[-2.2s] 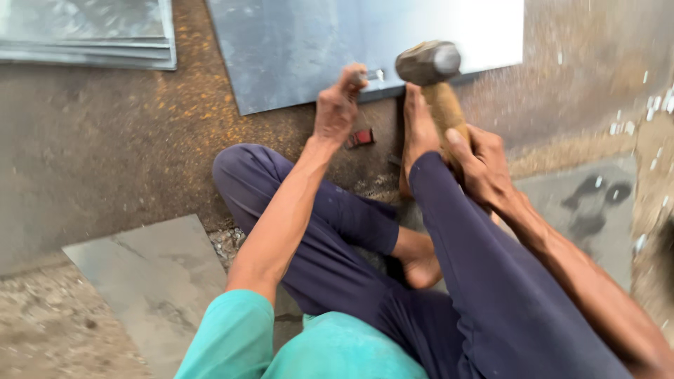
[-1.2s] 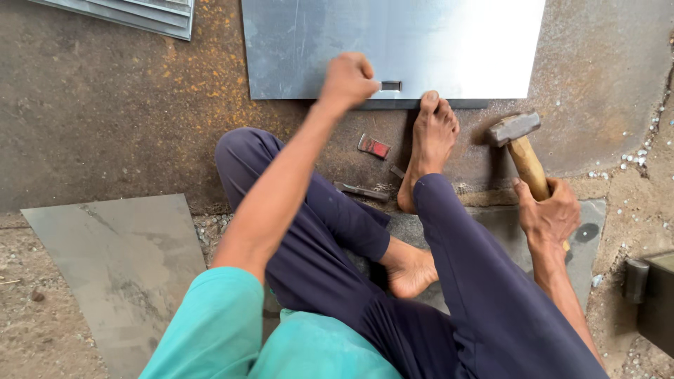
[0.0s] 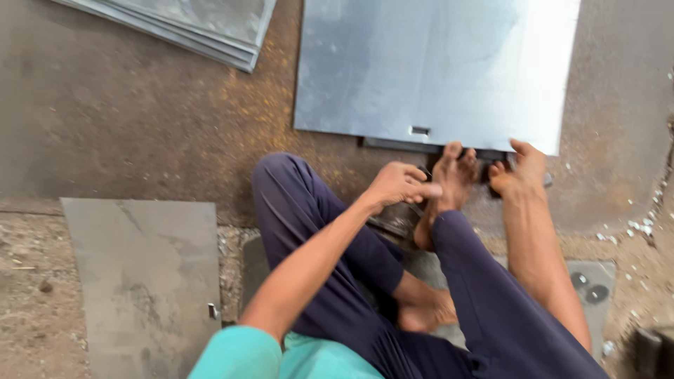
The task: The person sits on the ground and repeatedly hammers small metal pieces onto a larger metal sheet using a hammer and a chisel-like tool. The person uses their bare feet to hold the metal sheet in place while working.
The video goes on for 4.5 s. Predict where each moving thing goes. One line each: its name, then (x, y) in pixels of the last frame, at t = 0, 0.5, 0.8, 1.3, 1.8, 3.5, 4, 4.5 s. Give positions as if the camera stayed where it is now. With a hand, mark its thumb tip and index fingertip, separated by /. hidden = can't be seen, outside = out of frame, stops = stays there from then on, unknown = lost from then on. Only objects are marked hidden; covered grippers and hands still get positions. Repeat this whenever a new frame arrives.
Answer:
rectangular metal sheet: (434, 58) (351, 134) (64, 235) (132, 304) (136, 255) stops
rectangular metal sheet: (184, 13) (184, 13) (184, 13) (184, 13) (224, 44) (439, 94) (431, 112) (368, 130)
left hand: (431, 186)/(423, 176) (338, 164)/(341, 164) outside (202, 283)/(169, 270) (240, 80)/(200, 47) (340, 77)/(317, 41) (294, 126)/(289, 112) (389, 220)/(392, 199)
right hand: (520, 139)/(516, 147) (456, 155)/(449, 160) (314, 230)/(310, 219) (320, 234)/(318, 231) (345, 210)/(345, 209) (503, 149)/(503, 150) (498, 141)/(501, 146) (531, 248)/(556, 243)

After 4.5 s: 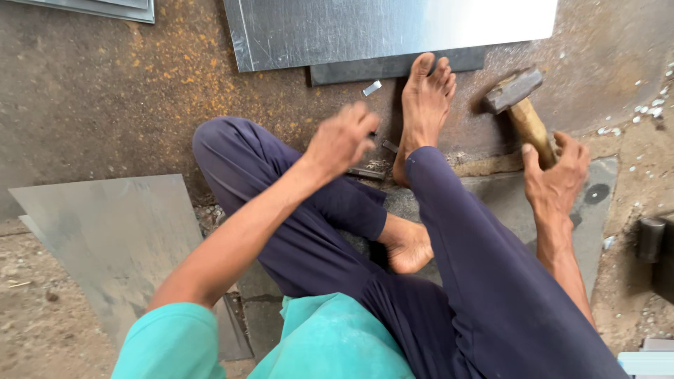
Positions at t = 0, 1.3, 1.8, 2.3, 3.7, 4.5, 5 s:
wooden-handled hammer: (529, 121) (516, 99) (511, 119) (462, 72) (623, 62) (514, 48) (480, 58)
left hand: (371, 153)/(370, 128) (371, 38)/(372, 39) unknown
right hand: (528, 150)/(555, 139) (514, 118)/(545, 102) (509, 139)/(501, 151) (471, 104)/(459, 118) (494, 99)/(482, 116) (512, 104)/(491, 130) (471, 102)/(469, 125)

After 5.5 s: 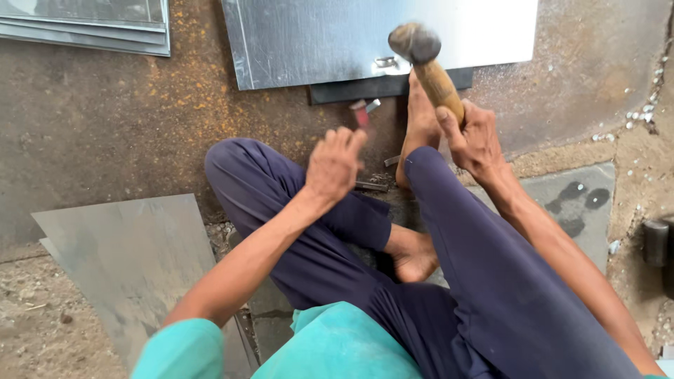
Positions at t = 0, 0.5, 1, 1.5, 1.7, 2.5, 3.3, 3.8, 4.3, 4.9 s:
wooden-handled hammer: (435, 82) (443, 91) (424, 82) (459, 80) (464, 92) (483, 100) (434, 95) (515, 118) (509, 138) (509, 138)
narrow steel chisel: (368, 186) (356, 120) (342, 44) (387, 52) (384, 54) (364, 62) (358, 128) (355, 163) stops
short red wide chisel: (361, 115) (389, 150) stops
small metal offcut: hidden hidden hidden hidden hidden hidden hidden hidden (372, 64) (383, 112)
left hand: (361, 158)/(361, 134) (367, 173)/(368, 166) (350, 45)/(351, 33) (394, 56)/(394, 44) (393, 57)/(394, 45) (367, 55)/(370, 47) (374, 59)/(386, 46) (385, 62)/(366, 58) (384, 55)/(367, 51) (386, 53)/(366, 44)
right hand: (440, 109)/(451, 130) (450, 118)/(457, 141) (434, 105)/(447, 129) (465, 109)/(466, 139) (471, 118)/(470, 147) (477, 131)/(478, 152) (453, 128)/(461, 131) (509, 149)/(534, 163) (506, 116)/(525, 105) (496, 68)/(494, 69)

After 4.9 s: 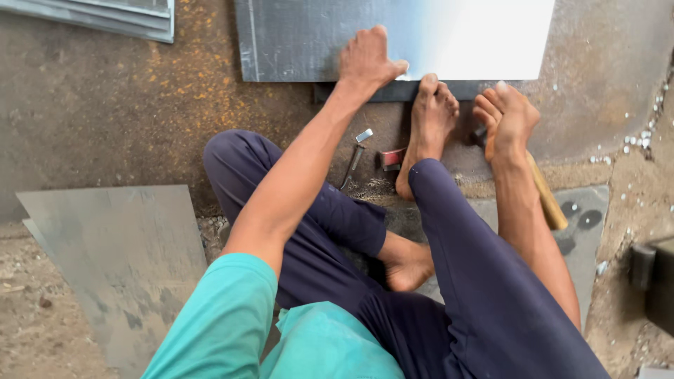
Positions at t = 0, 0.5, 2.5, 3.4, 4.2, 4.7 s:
rectangular metal sheet: (395, 26) (412, 28) (119, 265) stops
rectangular metal sheet: hidden hidden hidden (188, 7) (403, 29) (387, 51)
small metal offcut: (386, 122) (389, 164) stops
left hand: (396, 61)/(376, 50) (382, 110)/(392, 111) unknown
right hand: (504, 88)/(502, 88) (521, 78)/(511, 89) (366, 128)/(371, 104) outside (520, 52)/(520, 59) (514, 101)/(519, 92)

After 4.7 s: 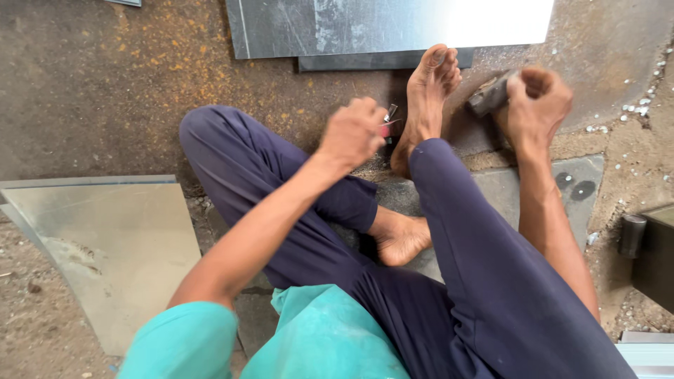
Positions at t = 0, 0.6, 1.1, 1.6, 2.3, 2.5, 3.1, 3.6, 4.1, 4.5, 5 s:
wooden-handled hammer: (503, 114) (503, 114) (514, 132) (530, 125) (494, 110) (492, 95) (501, 89) (489, 102) (625, 71) (482, 103) (473, 79)
short red wide chisel: (383, 130) (355, 52) (382, 44) hidden hidden hidden (409, 35) (401, 41) (401, 53) (404, 46) (363, 93)
rectangular metal sheet: (390, 21) (406, 24) outside stops
left hand: (380, 137)/(377, 118) (368, 55)/(367, 49) (386, 41)/(394, 25) (381, 27)/(380, 30) (378, 36)/(375, 46) (381, 30)/(375, 44) (405, 39)/(404, 27) (401, 50)/(401, 30) (394, 54)/(396, 34) (410, 31)/(413, 18) (360, 107)/(353, 99)
right hand: (518, 77)/(523, 68) (541, 61)/(560, 44) (510, 164)/(535, 157) (519, 152)/(523, 155) (495, 139)/(485, 152) (494, 122)/(483, 127) (463, 126)/(473, 106) (488, 133)/(474, 158) (473, 84)/(472, 107) (478, 127)/(474, 152) (474, 109)/(474, 129)

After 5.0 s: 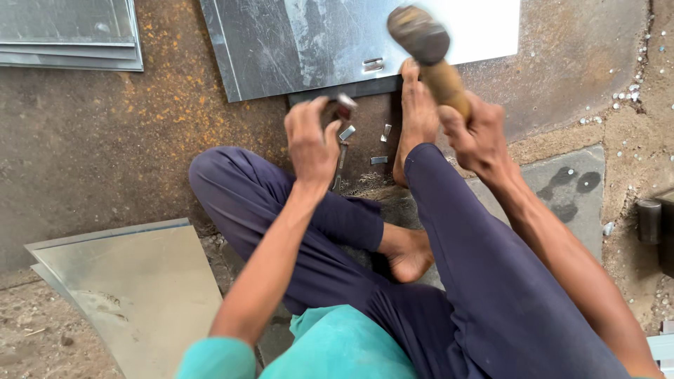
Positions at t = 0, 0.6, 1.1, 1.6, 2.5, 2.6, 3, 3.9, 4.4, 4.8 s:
wooden-handled hammer: (440, 76) (432, 76) (458, 95) (481, 80) (467, 95) (461, 94) (453, 80) (509, 127) (526, 140) (530, 134)
narrow steel chisel: (340, 166) (344, 65) (368, 42) (367, 44) (347, 46) (347, 46) (349, 54) (380, 148) stops
short red wide chisel: (342, 107) (387, 124) stops
left hand: (338, 122)/(331, 116) (346, 74)/(347, 63) (376, 46)/(374, 33) (375, 46)/(375, 33) (353, 49)/(352, 30) (353, 50)/(353, 27) (357, 53)/(357, 47) (365, 54)/(347, 51) (378, 42)/(349, 34) (373, 49)/(355, 47)
right hand: (443, 106)/(450, 123) (441, 105)/(445, 130) (461, 123)/(462, 147) (490, 112)/(478, 138) (471, 125)/(473, 149) (467, 124)/(469, 150) (470, 117)/(465, 141) (504, 154)/(525, 172) (525, 161)/(548, 149) (534, 135)/(545, 130)

